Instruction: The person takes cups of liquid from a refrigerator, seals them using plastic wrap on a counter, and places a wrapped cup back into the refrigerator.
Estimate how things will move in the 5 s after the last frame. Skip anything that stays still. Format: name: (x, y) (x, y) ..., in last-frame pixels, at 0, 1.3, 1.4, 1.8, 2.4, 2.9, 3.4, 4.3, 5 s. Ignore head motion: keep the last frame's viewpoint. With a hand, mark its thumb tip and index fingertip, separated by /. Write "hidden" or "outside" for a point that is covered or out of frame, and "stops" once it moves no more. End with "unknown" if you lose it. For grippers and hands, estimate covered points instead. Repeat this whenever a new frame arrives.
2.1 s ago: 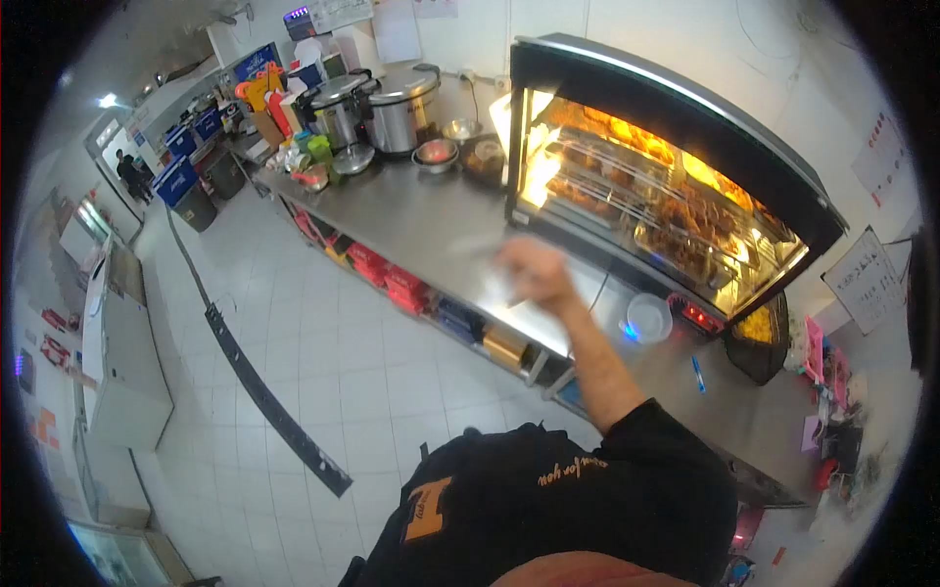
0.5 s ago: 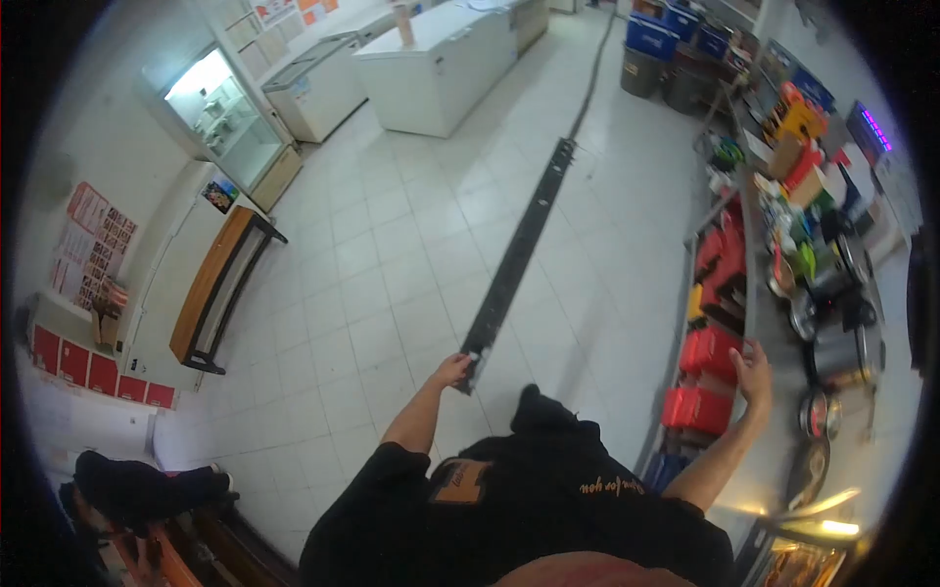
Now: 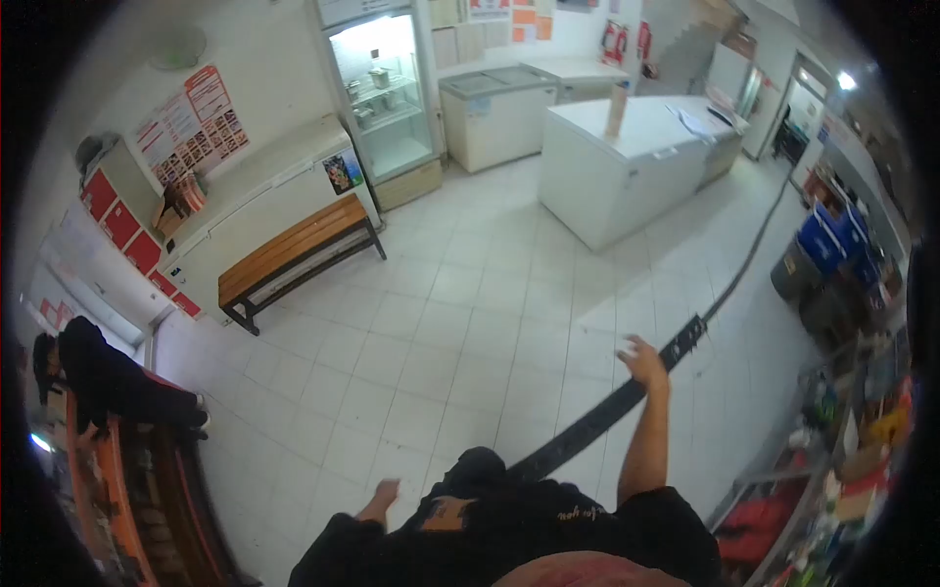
glass refrigerator door: (382, 97) (382, 97) (380, 91) (379, 83) (435, 66) (445, 67) stops
plastic cup of dark drink: hidden hidden hidden hidden (362, 59) (362, 59) (360, 55) (382, 74) (485, 97)
plastic cup of dark drink: hidden (374, 55) (374, 55) (374, 55) (374, 55) (374, 55) (373, 53) (413, 70) (505, 102)
left hand: (403, 485)/(403, 478) (343, 60)/(331, 66) (340, 57)/(327, 63) (341, 56)/(331, 62) (362, 111)/(363, 115) (362, 54)/(354, 54) (368, 48)/(349, 47) (384, 69)/(373, 59) (480, 92)/(484, 86)
right hand: (619, 358)/(630, 342) (447, 83)/(448, 85) (433, 82)/(435, 84) (392, 67)/(394, 66) (404, 32)/(420, 24) (418, 28)/(426, 25) (369, 50)/(376, 39) (400, 67)/(413, 54) (490, 97)/(508, 86)

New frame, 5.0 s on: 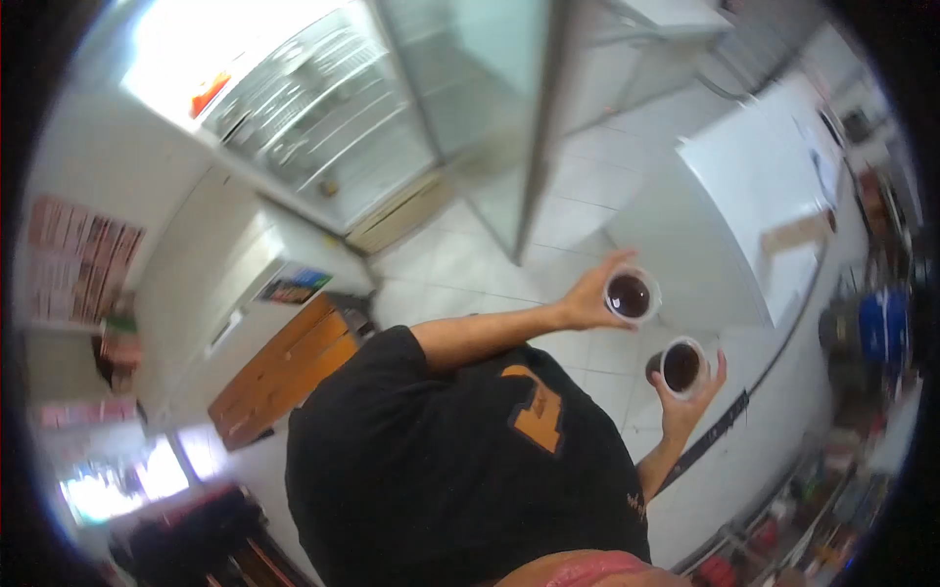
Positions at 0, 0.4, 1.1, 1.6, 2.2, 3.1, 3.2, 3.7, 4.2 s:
glass refrigerator door: (477, 103) (477, 103) (477, 103) (477, 103) (316, 90) (466, 58) stops
plastic cup of dark drink: (629, 295) (741, 221) (745, 179) stops
plastic cup of dark drink: (680, 367) (768, 290) (759, 210) stops
roll of plastic wrap: (796, 233) (796, 233) (796, 233) (796, 233) (796, 233) (804, 239) (806, 249) (837, 243) (847, 217)
left hand: (632, 329)/(636, 264) (754, 243)/(751, 197) (757, 196)/(744, 156) (624, 94)/(626, 83) (288, 166)/(254, 219) (879, 143)/(881, 174) (885, 161)/(886, 194) (856, 195)/(855, 178) (870, 231)/(867, 198)
right hand: (655, 374)/(712, 347) (765, 291)/(797, 283) (760, 204)/(782, 206) (762, 227)/(775, 209) (734, 153)/(739, 140) (825, 230)/(834, 237) (834, 244)/(837, 255) (859, 284)/(850, 275) (852, 254)/(838, 231)

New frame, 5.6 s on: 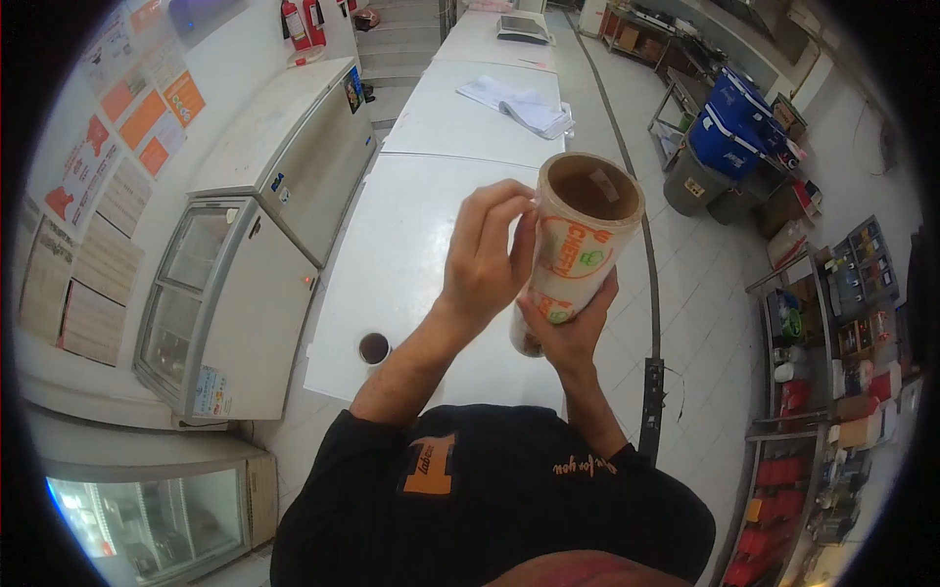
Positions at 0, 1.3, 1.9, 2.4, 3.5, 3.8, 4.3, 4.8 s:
roll of plastic wrap: (570, 249) (457, 262) (463, 280) (466, 272) (459, 275) (467, 261) (471, 264) (465, 255)
left hand: (526, 210)/(527, 203) (497, 221)/(491, 222) (447, 302)/(451, 265) (451, 268)/(456, 258) (444, 250)/(434, 252) (453, 232)/(446, 243) (456, 254)/(456, 245) (441, 243)/(437, 243)
right hand: (522, 301)/(601, 254) (518, 252)/(550, 233) (504, 249)/(502, 250) (517, 241)/(516, 242) (514, 228)/(515, 230) (516, 230)/(518, 232) (519, 218)/(522, 219) (520, 221)/(522, 224)

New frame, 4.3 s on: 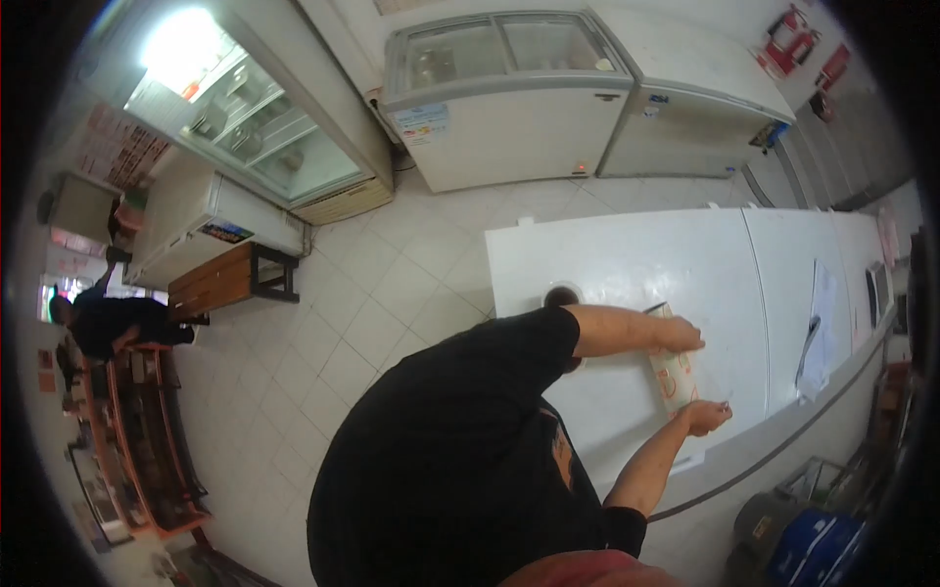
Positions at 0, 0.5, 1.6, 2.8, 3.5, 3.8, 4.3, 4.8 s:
roll of plastic wrap: (671, 364) (678, 358) (686, 361) (684, 383) (675, 375) (677, 375) (700, 362) (672, 331)
left hand: (680, 352)/(688, 347) (689, 336)/(687, 330) (693, 313)/(693, 302) (657, 330)/(670, 330) (661, 307)/(666, 302) (679, 307)/(682, 305) (702, 278)/(704, 276) (691, 258)/(691, 259)
right hand: (727, 407)/(726, 407) (724, 409)/(721, 408) (723, 408)/(724, 403) (731, 426)/(728, 425) (727, 421)/(725, 420) (724, 425)/(722, 422) (734, 427)/(731, 424) (686, 415)/(684, 408)

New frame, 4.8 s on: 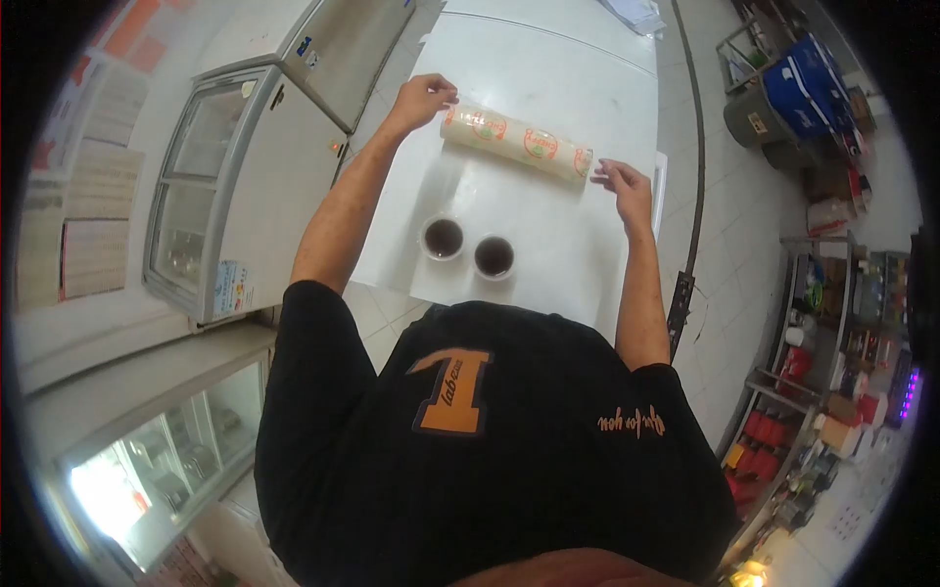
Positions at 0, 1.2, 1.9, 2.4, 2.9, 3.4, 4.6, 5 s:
plastic cup of dark drink: (493, 258) (493, 258) (493, 240) (498, 171) stops
roll of plastic wrap: (517, 142) (514, 138) (515, 138) (517, 137) (524, 136) (514, 139) (497, 145) (497, 145)
left hand: (453, 92)/(455, 92) (467, 90)/(468, 90) (474, 90)/(477, 97) (470, 93)/(482, 105) (460, 91)/(469, 94) (441, 129)/(453, 127) (425, 156)/(434, 153) (428, 164)/(443, 159)
right hand: (608, 165)/(601, 162) (581, 196)/(595, 181) (483, 258)/(496, 209) (487, 180)/(512, 150) (589, 149)/(579, 149) (589, 163)/(577, 163) (538, 223)/(537, 230) (540, 217)/(534, 222)

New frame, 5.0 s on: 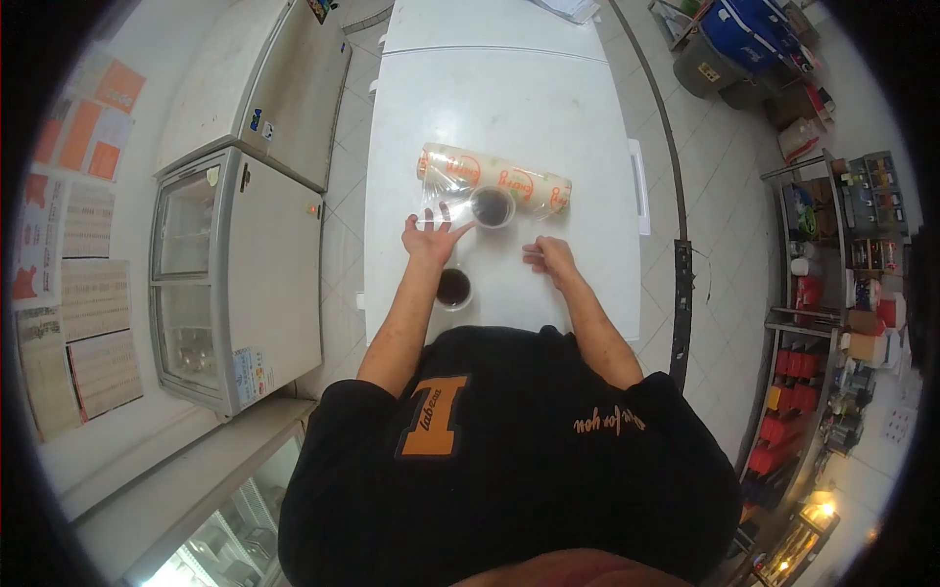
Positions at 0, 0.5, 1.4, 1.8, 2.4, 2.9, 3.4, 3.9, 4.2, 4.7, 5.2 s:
plastic cup of dark drink: (492, 207) (492, 207) (493, 211) (493, 210) (494, 204) (494, 206) (496, 210) (517, 276) hidden hidden hidden
left hand: (416, 218)/(429, 209) (425, 207)/(431, 205) (495, 231)/(482, 225) (466, 217)/(466, 218) (466, 206)/(467, 211) (482, 211)/(472, 207) (501, 219)/(477, 213) (537, 421)/(534, 405) (508, 503)/(504, 488) outside outside
right hand: (537, 241)/(532, 246) (523, 221)/(523, 227) (514, 232)/(495, 180) (503, 231)/(476, 196) (505, 224)/(477, 186) (504, 221)/(478, 183) (509, 225)/(478, 188) (529, 230)/(527, 186) (501, 433)/(485, 415) (463, 517)/(463, 510) outside

